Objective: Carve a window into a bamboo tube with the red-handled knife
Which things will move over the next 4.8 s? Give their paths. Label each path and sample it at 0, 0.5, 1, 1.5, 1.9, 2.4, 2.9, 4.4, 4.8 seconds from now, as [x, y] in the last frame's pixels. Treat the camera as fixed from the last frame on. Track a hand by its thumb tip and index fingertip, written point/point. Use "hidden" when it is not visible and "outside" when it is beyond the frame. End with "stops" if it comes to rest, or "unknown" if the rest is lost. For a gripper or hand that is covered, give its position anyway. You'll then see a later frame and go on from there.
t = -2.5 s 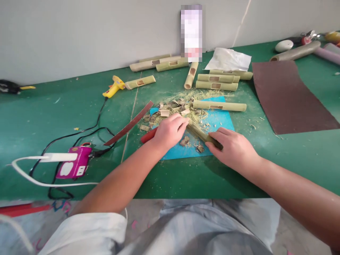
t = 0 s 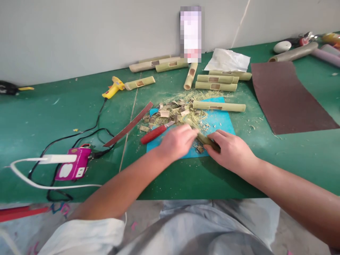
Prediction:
left hand: [195, 132]/[196, 130] [194, 131]/[196, 130] [186, 121]/[188, 120] [187, 120]/[189, 119] [188, 121]/[188, 119] [188, 122]/[190, 121] [192, 126]/[194, 124] [194, 128]/[193, 123] [194, 127]/[194, 126]

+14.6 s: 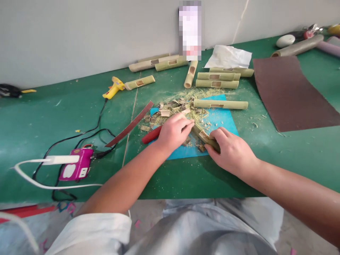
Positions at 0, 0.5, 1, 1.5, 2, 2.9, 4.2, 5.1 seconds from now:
left hand: [198, 128]/[198, 129] [198, 128]/[198, 127] [199, 130]/[200, 129] [198, 129]/[198, 128] [197, 129]/[197, 128] [190, 126]/[193, 126] [191, 128]/[191, 124] [196, 132]/[198, 128]

